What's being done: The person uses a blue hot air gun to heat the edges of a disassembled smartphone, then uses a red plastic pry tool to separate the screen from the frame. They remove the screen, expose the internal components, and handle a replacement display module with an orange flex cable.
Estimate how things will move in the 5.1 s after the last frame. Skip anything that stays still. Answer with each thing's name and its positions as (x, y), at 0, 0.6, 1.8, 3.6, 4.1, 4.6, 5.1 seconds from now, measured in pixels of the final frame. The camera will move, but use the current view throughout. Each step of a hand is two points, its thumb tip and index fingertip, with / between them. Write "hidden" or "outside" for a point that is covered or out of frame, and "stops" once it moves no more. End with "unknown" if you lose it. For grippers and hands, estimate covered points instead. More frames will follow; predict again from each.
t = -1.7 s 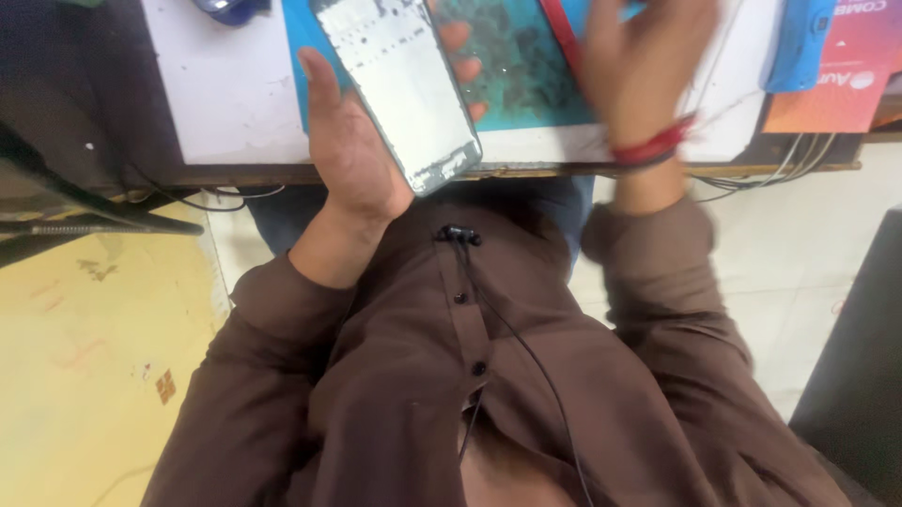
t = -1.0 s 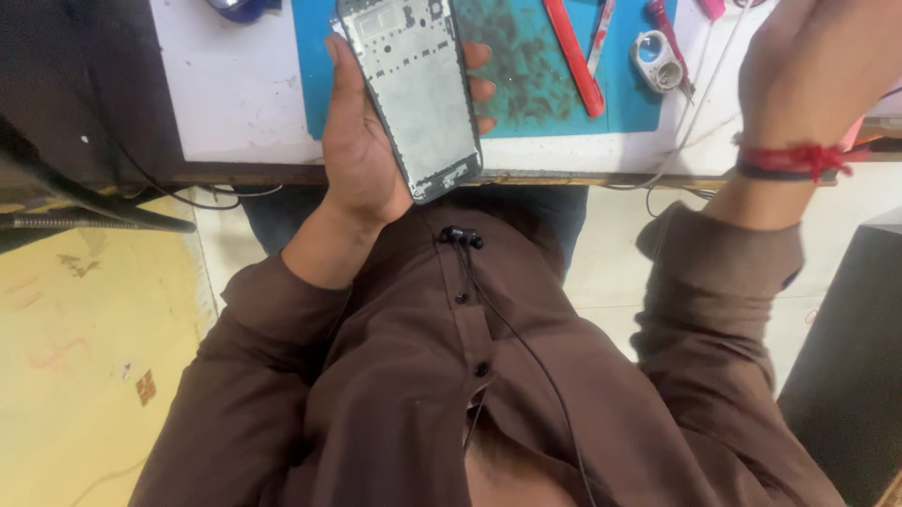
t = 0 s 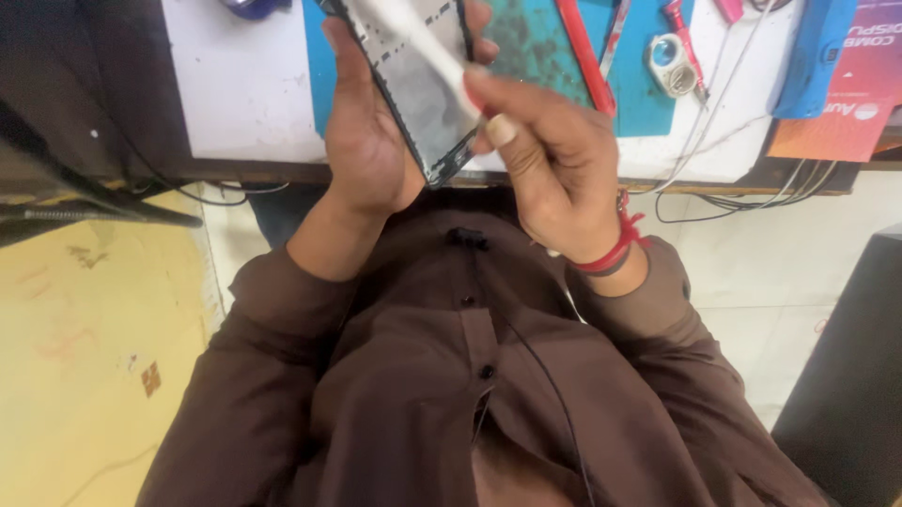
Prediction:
disassembled Samsung smartphone: (420, 77) (374, 46) (389, 57) (482, 88) (434, 59) (453, 78) (456, 86)
white and red toothbrush: (462, 82) (429, 166) (495, 132) hidden hidden hidden (726, 77)
left hand: (324, 29)/(450, 18) outside/(390, 19) (306, 33)/outside (503, 147)/(476, 17) (470, 106)/outside (470, 139)/(462, 9) (473, 136)/(468, 12)
right hand: (489, 114)/(467, 80) (489, 194)/(464, 164) (521, 170)/(506, 127) unknown

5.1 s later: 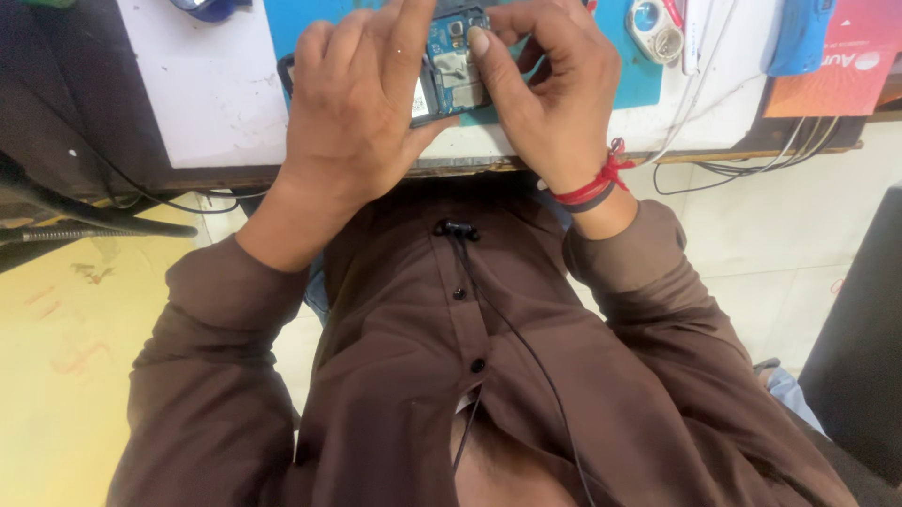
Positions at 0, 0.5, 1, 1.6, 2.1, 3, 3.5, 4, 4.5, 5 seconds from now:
disassembled Samsung smartphone: (416, 73) (421, 80) (419, 77) (422, 76) (426, 82) (439, 133) (453, 158) (449, 152) (451, 153) (453, 161)
left hand: (443, 125)/outside (446, 124)/(434, 25) (441, 123)/(435, 42) (434, 115)/(425, 34) (438, 123)/(436, 36) (443, 95)/(432, 48) (436, 102)/(440, 124) (430, 113)/(433, 124) (427, 121)/(443, 120) (428, 127)/(438, 130)
right hand: (478, 33)/(494, 22) (473, 44)/(485, 19) (472, 69)/(477, 41) (464, 86)/(465, 46) (466, 87)/(471, 50) (488, 83)/(478, 51) (490, 99)/(479, 71) (470, 122)/(477, 59) (483, 135)/(479, 94) (489, 129)/(489, 121)

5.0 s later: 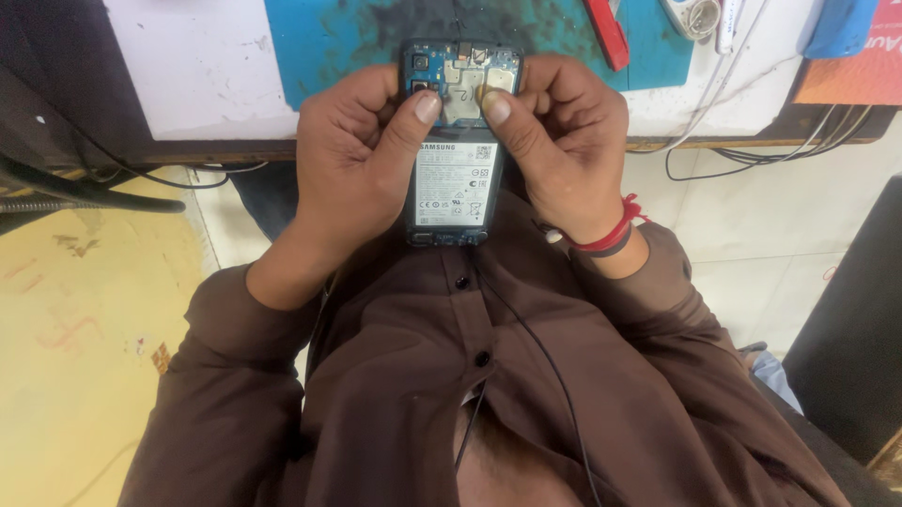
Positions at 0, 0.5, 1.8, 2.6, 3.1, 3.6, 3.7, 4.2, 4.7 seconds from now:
disassembled Samsung smartphone: (458, 142) (458, 152) (468, 160) (470, 162) (473, 166) (463, 159) (462, 160) (467, 168) (477, 172)
left hand: (430, 104)/(441, 106) (431, 103)/(446, 108) (455, 131)/(464, 101) (458, 132)/(475, 120) (458, 132)/(478, 118) (450, 118)/(467, 118) (447, 118)/(466, 117) (443, 112)/(470, 116) (450, 139)/(466, 103)
right hand: (498, 107)/(498, 97) (489, 110)/(508, 44) (518, 112)/(536, 99) (525, 96)/(538, 100) (519, 94)/(558, 79) (508, 109)/(511, 63) (500, 119)/(501, 67) (499, 112)/(500, 60) (507, 121)/(526, 37)

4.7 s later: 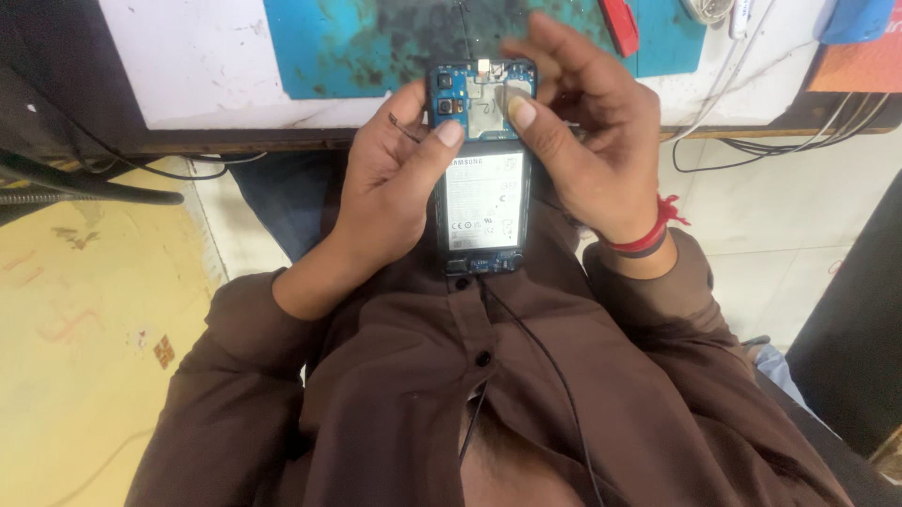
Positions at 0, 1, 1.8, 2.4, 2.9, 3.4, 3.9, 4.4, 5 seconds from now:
disassembled Samsung smartphone: (482, 165) (485, 186) (488, 189) (494, 190) (500, 190) (506, 196) stops
left hand: (454, 131)/(471, 94) (454, 148)/(494, 112) (459, 159)/(495, 115) (465, 178)/(501, 123) (466, 182)/(505, 138) (475, 190)/(511, 143) (473, 189)/(508, 147) (472, 189)/(509, 151) (481, 175)/(504, 170)
right hand: (513, 113)/(534, 24) (521, 156)/(494, 95) (518, 148)/(487, 103) (527, 154)/(512, 110) (525, 158)/(545, 106) (540, 123)/(547, 100) (544, 123)/(557, 107) (538, 132)/(546, 118) (537, 152)/(544, 109)

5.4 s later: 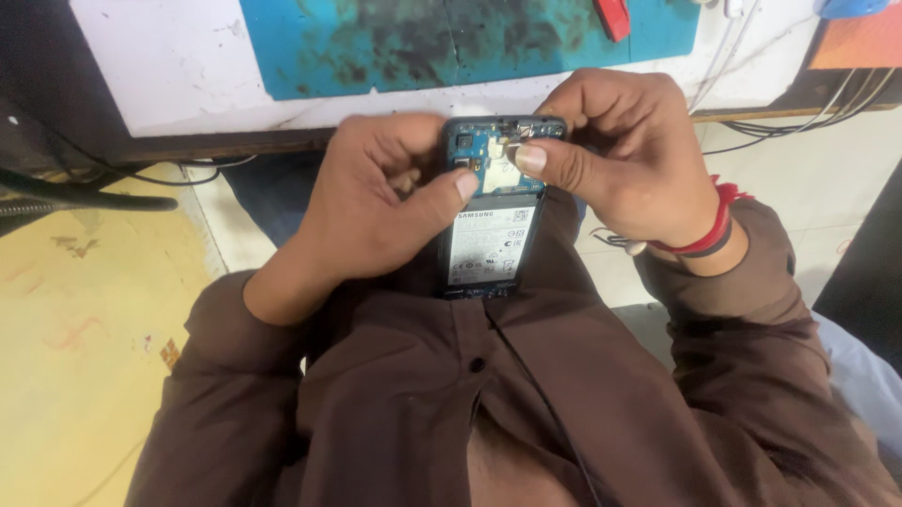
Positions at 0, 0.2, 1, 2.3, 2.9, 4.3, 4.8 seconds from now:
disassembled Samsung smartphone: (493, 206) (485, 208) (494, 194) (455, 139) (449, 133) (450, 139) (434, 104)
left hand: (476, 178)/(475, 180) (503, 134)/(477, 118) (470, 143)/(466, 93) (455, 117)/(449, 102) (449, 117)/(439, 102) (451, 123)/(443, 108) (428, 72)/(427, 70)
right hand: (526, 158)/(539, 152) (517, 164)/(529, 150) (535, 135)/(532, 128) (513, 112)/(501, 85) (503, 130)/(500, 88) (508, 120)/(501, 106) (496, 176)/(494, 100)

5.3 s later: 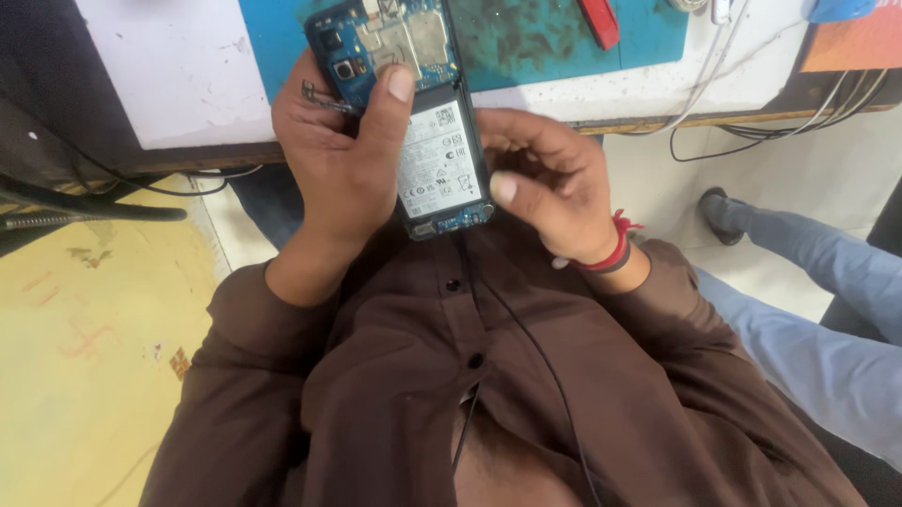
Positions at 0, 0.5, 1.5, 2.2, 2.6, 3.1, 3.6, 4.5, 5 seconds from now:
disassembled Samsung smartphone: (416, 115) (425, 122) (429, 134) (425, 124) (404, 91) (441, 52) (412, 43) (408, 31) (408, 31)
left hand: (401, 78)/(400, 72) (422, 96)/(418, 84) (432, 108)/(423, 99) (420, 94)/(416, 83) (394, 51)/(391, 56) (463, 103)/outside (419, 112)/(437, 17) outside unknown
right hand: (499, 180)/(480, 118) (479, 121)/(475, 103) (497, 111)/(488, 106) (490, 139)/(486, 118) (490, 196)/(474, 141) (477, 86)/(477, 79) (505, 29)/(508, 37) outside outside

